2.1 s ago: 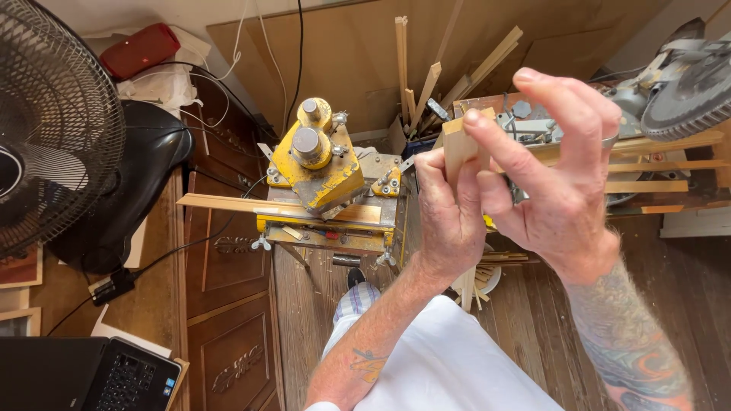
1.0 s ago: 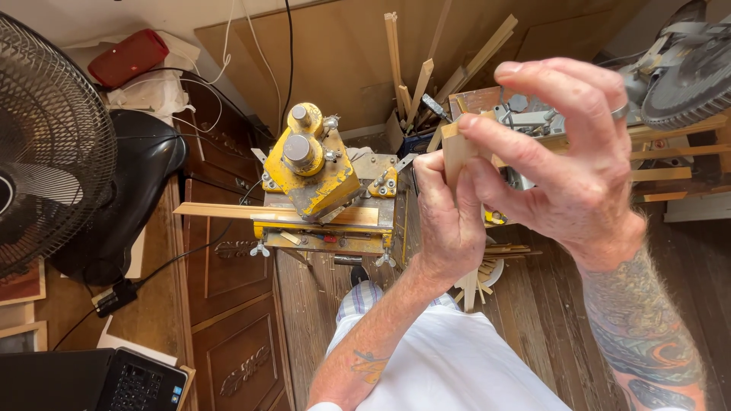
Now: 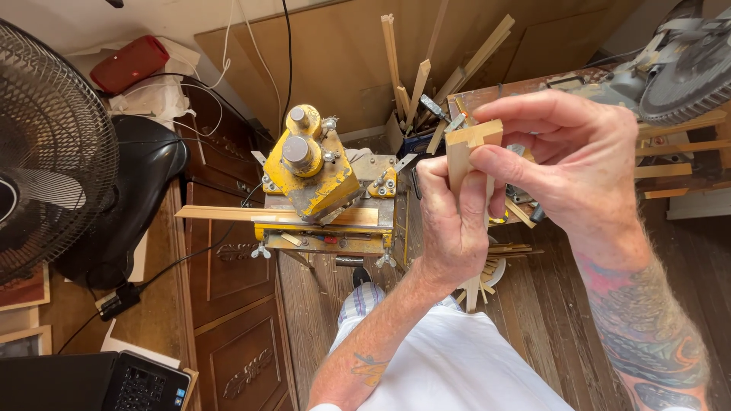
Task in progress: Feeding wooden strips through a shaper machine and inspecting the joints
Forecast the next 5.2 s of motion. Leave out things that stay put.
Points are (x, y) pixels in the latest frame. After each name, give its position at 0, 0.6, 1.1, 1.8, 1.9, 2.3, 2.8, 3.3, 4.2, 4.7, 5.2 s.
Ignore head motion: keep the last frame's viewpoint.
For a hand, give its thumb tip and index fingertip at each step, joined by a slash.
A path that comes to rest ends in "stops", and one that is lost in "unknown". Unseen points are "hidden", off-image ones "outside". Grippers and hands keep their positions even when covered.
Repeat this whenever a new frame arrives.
pair of pale wooden strips fitted together: (460, 163) (466, 169) (467, 170) (473, 174) (473, 174) (476, 172) (478, 173) (481, 173) (484, 175) (495, 174) (498, 170)
left hand: (477, 174)/(468, 180) (482, 182)/(473, 184) (481, 183)/(473, 185) (485, 188)/(476, 190) (486, 190)/(478, 190) (491, 186)/(482, 188) (491, 188)/(484, 189) (496, 188)/(486, 190) (497, 190)/(489, 192) (500, 189)/(490, 189) (502, 186)/(492, 185)
right hand: (471, 153)/(480, 115) (479, 157)/(488, 119) (481, 160)/(490, 123) (489, 163)/(496, 130) (489, 162)/(497, 131) (490, 159)/(504, 127) (493, 159)/(506, 121) (495, 161)/(521, 111) (498, 162)/(496, 137) (498, 141)/(498, 145) (510, 140)/(500, 142)

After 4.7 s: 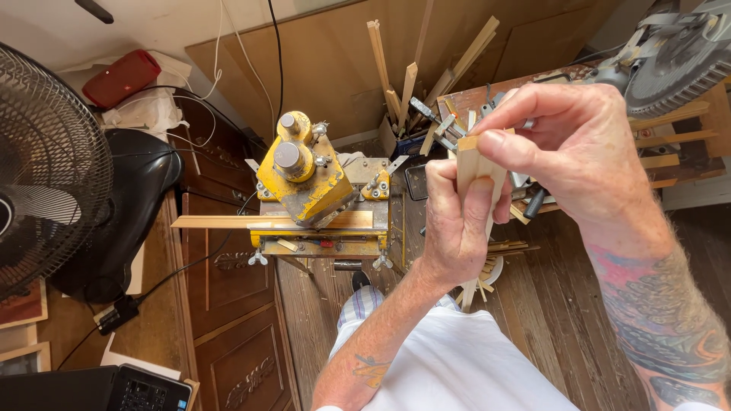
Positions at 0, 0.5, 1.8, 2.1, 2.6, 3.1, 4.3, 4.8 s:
right hand: (476, 138)/(477, 142) (488, 137)/(479, 139) (479, 162)/(486, 140) (480, 168)/(487, 147) (480, 171)/(496, 150) (484, 173)/(501, 147) (489, 176)/(501, 159) (490, 176)/(502, 154)

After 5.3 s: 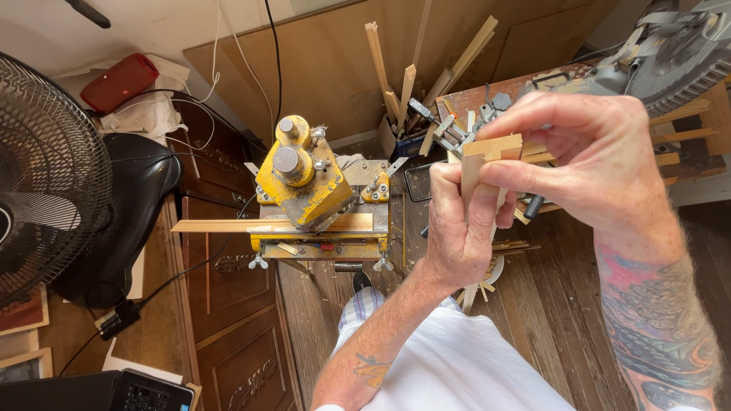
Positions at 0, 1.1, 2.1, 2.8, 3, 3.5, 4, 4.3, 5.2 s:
pair of pale wooden strips fitted together: (472, 178) (490, 167) (555, 181) (529, 183) (519, 182) (489, 178) (481, 178) (483, 179) (487, 176)
left hand: (487, 188)/(477, 194) (493, 185)/(483, 185) (565, 194)/(556, 188) (506, 202)/(527, 161) (496, 201)/(524, 182) (475, 192)/(492, 183) (482, 191)/(493, 184) (488, 191)/(495, 187) (488, 189)/(493, 191)
right hand: (485, 174)/(491, 136) (519, 163)/(541, 92) (569, 177)/(586, 139) (551, 155)/(567, 108) (546, 153)/(553, 108) (503, 134)/(505, 113) (493, 135)/(498, 122) (496, 136)/(505, 121) (499, 136)/(508, 122)

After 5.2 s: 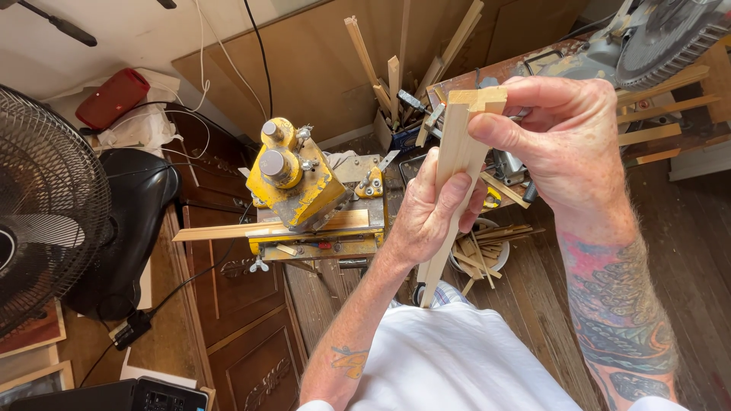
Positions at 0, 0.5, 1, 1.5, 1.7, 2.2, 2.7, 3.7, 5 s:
left hand: (462, 176)/(471, 178) (461, 175)/(474, 170) (461, 174)/(474, 170) (461, 172)/(468, 173) (460, 172)/(469, 172) (458, 171)/(470, 166) (457, 171)/(468, 172) (459, 170)/(467, 170) (447, 200)/(468, 181)
right hand: (469, 122)/(477, 106) (467, 119)/(476, 107) (465, 121)/(474, 111) (466, 121)/(475, 102) (466, 118)/(476, 101) (463, 120)/(475, 101) (462, 120)/(473, 102) (463, 119)/(470, 102) (479, 119)/(488, 86)

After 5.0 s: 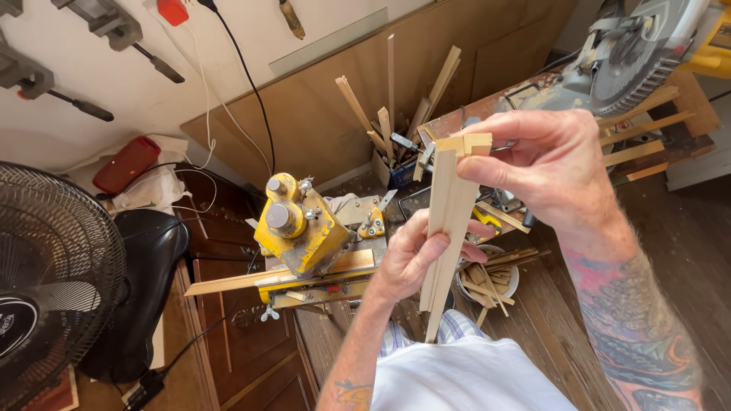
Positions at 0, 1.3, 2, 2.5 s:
pair of pale wooden strips fitted together: (451, 213) (475, 248) (431, 293) (430, 304)
left hand: (442, 238)/(460, 218) (473, 283)/(456, 258) (436, 333)/(420, 313) (433, 344)/(419, 323)
right hand: (459, 167)/(463, 138) (505, 194)/(513, 169) (453, 256)/(459, 236) (451, 264)/(456, 253)

